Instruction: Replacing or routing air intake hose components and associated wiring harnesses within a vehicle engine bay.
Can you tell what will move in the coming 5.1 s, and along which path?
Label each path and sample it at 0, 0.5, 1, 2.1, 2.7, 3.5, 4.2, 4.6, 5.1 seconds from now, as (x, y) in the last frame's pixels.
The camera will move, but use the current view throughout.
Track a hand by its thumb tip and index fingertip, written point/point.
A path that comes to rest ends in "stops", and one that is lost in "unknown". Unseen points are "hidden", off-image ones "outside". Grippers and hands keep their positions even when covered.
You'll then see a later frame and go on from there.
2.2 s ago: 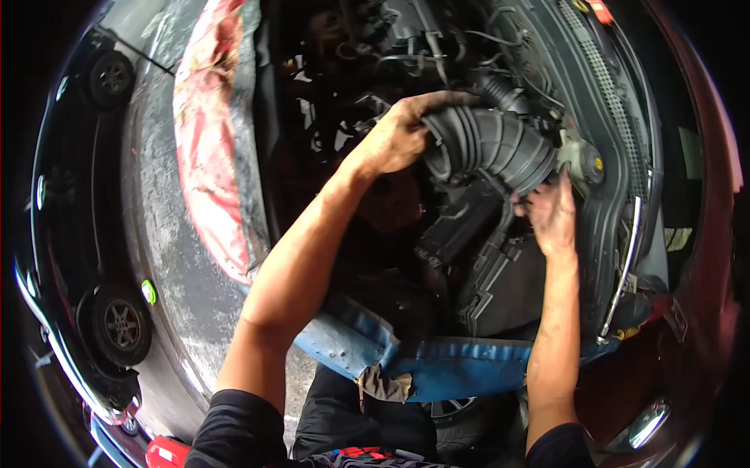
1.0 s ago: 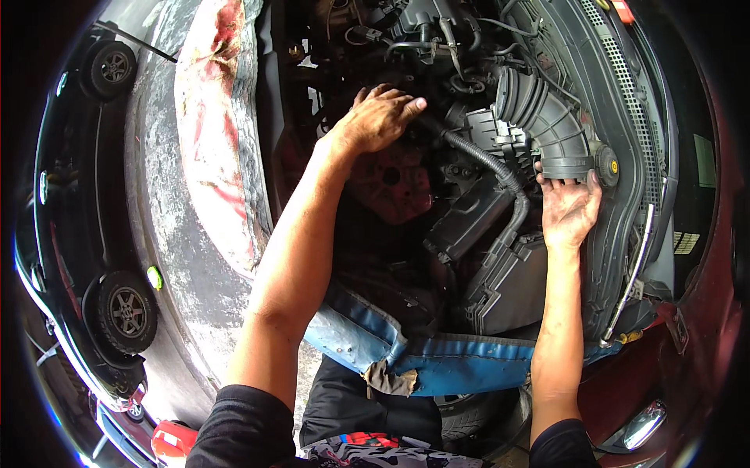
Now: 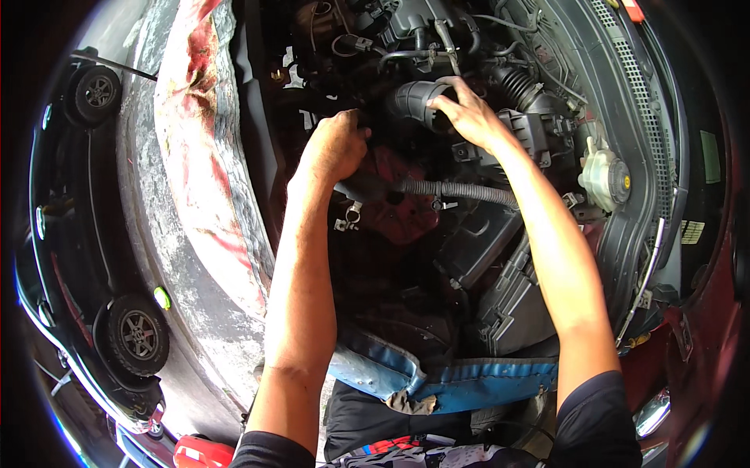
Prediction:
black ribbed rubber intake elbow hose: (416, 101) (410, 103) (404, 108) (417, 106) (419, 97) (429, 105) (437, 107) (441, 108) (431, 119)
corrugated wiring harness with battery terminal: (451, 190) (444, 192) (441, 191) (447, 191) (469, 165) stops
left hand: (368, 132)/(355, 119) (368, 133)/(355, 123) (370, 134)/(361, 124) (372, 149)/(356, 129) (418, 125)/(410, 76) (409, 118)/(418, 80) (412, 114)/(408, 92) (414, 123)/(424, 92) (407, 123)/(404, 108)
right hand: (432, 97)/(443, 81) (418, 112)/(441, 95) (415, 122)/(436, 94) (429, 117)/(445, 86) (430, 99)/(448, 79) (497, 111)/(499, 113) stops

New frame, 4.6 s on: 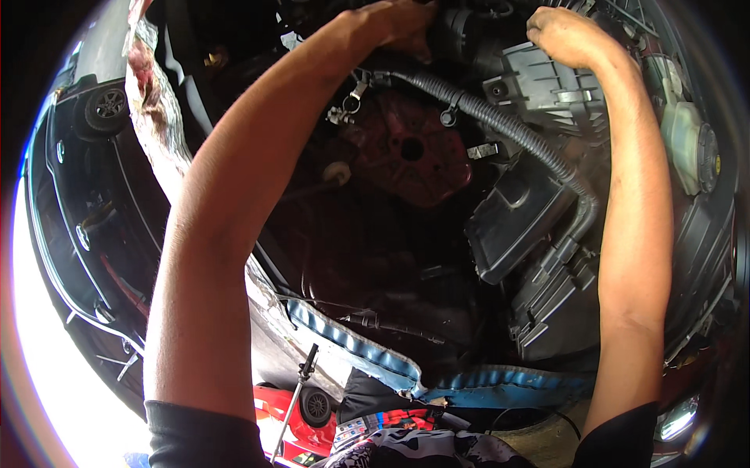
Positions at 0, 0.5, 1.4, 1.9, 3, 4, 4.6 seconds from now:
black ribbed rubber intake elbow hose: (451, 33) (446, 48) (442, 46) (433, 37) (454, 49) (454, 47) (457, 54)
left hand: (417, 56)/(425, 16) (414, 57)/(409, 39) (418, 61)/(423, 27) (409, 55)/(423, 10) (427, 67)/(443, 12) (421, 65)/(444, 28) (425, 70)/(447, 45)
right hand: (526, 31)/(531, 35) (530, 33)/(535, 39) (527, 28)/(532, 31) (521, 24)/(529, 29) (561, 25)/(580, 12) (547, 27)/(558, 22) (547, 30)/(555, 31)

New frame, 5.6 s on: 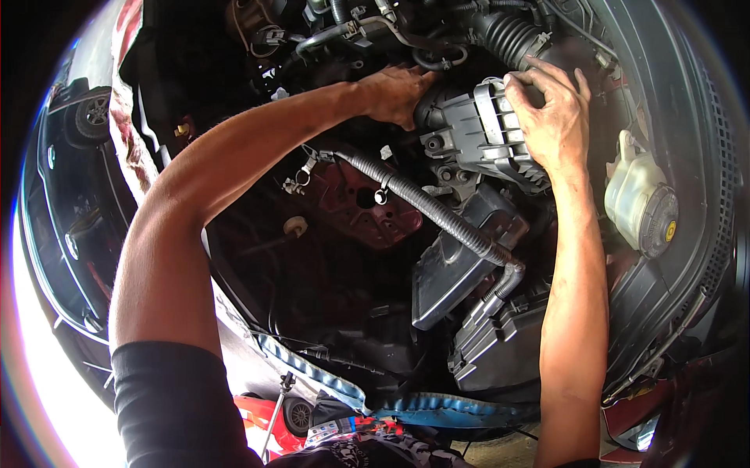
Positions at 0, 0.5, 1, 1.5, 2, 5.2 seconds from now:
black ribbed rubber intake elbow hose: (431, 105) (361, 130) (397, 102) (414, 90) hidden hidden
corrugated wiring harness with battery terminal: (422, 201) (422, 201) (449, 146) (427, 169) stops
left hand: (408, 127)/(432, 76) (269, 129)/(287, 105) (361, 143)/(358, 139) (393, 71)/(381, 70) (385, 67)/(377, 59) (382, 56)/(383, 44)
right hand: (506, 84)/(519, 83) (513, 76)/(506, 57) (513, 72)/(529, 67) (506, 72)/(524, 61) (511, 71)/(532, 60) unknown

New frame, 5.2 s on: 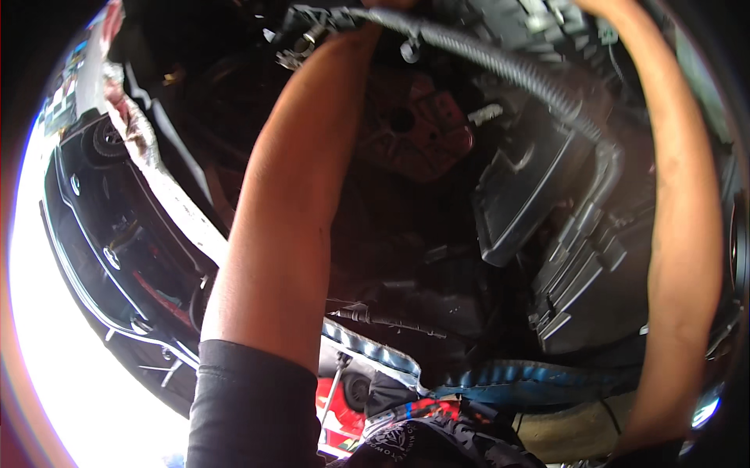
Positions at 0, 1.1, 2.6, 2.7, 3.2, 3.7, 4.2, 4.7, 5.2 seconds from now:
black ribbed rubber intake elbow hose: hidden (404, 6) (406, 9) (384, 16) (425, 6) (444, 7) (444, 12) (438, 16) (418, 11)
left hand: outside (427, 42)/(419, 40) (398, 46)/(389, 38) (398, 52)/(388, 42) (425, 26)/(405, 4) (450, 33)/outside (449, 45)/outside (420, 43)/(407, 29) (436, 49)/(425, 39)

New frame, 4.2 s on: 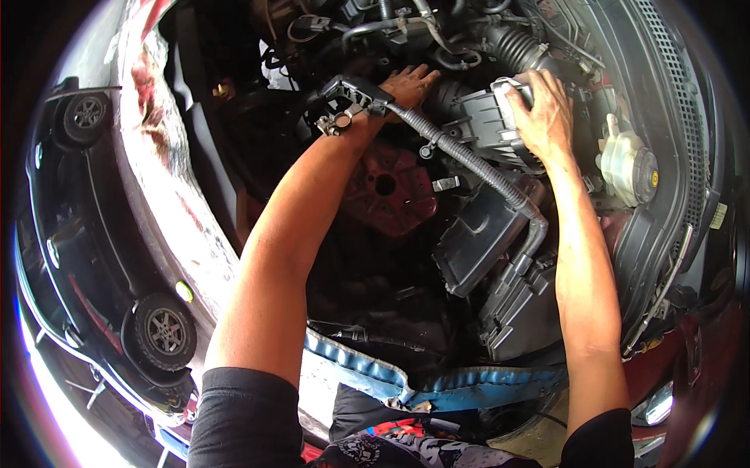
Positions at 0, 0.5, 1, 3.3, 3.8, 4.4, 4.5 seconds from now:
black ribbed rubber intake elbow hose: (436, 96) (425, 89) (415, 83) (439, 100) stops
bent black metal bracket: hidden hidden hidden (667, 326) (667, 326) (664, 288) (668, 285)
left hand: (421, 116)/(436, 68) (396, 108)/(386, 92) (411, 118)/(400, 105) (392, 170)/(370, 158) (385, 166)/(362, 152) (375, 171)/(364, 153) (375, 170)/(364, 151)
right hand: (508, 88)/(522, 78) (516, 85)/(534, 73) (510, 79)/(529, 56) (508, 85)/(520, 76) (575, 313)/(587, 301) (674, 291)/(668, 287) (679, 291)/(673, 285)

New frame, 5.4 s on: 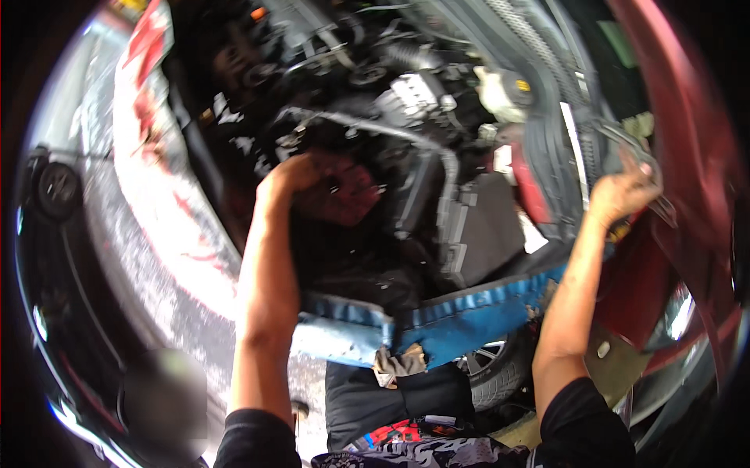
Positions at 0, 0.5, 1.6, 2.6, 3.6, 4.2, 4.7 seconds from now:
bent black metal bracket: (633, 158) (379, 180) (363, 190) (349, 162) hidden hidden hidden
left hand: (330, 174)/(320, 169) (353, 132)/(357, 152) (374, 158)/(379, 166) (353, 181)/(343, 174) (369, 149)/(363, 145) (378, 141)/(366, 130) (375, 135)/(381, 140)
right hand: (650, 165)/(649, 164) (405, 188)/(390, 170) (388, 187)/(382, 158) (421, 150)/(423, 147) (405, 155)/(409, 145) (397, 153)/(402, 143) (406, 159)/(411, 148)

